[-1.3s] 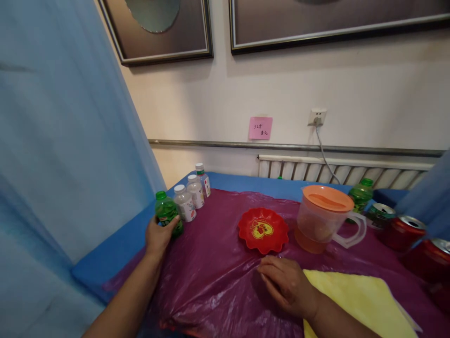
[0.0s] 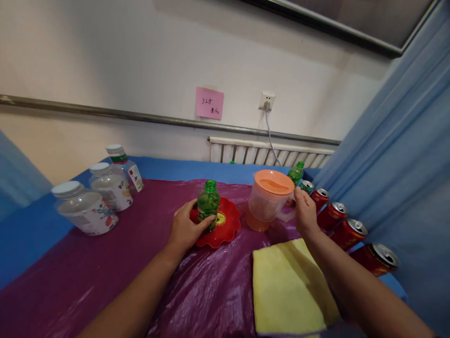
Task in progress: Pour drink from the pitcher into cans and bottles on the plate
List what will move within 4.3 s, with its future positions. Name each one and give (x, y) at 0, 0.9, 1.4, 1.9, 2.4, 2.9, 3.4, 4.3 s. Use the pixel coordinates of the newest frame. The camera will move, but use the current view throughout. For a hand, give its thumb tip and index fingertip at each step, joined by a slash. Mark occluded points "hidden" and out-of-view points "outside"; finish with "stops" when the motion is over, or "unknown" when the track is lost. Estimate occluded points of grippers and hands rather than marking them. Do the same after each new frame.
green plastic bottle: (208, 207) (209, 212) (211, 212) stops
clear pitcher with orange lid: (267, 201) (263, 189) (260, 180) (259, 180) (261, 179) (262, 179) stops
left hand: (213, 215)/(202, 200) (211, 220)/(201, 205) (212, 224)/(205, 206) stops

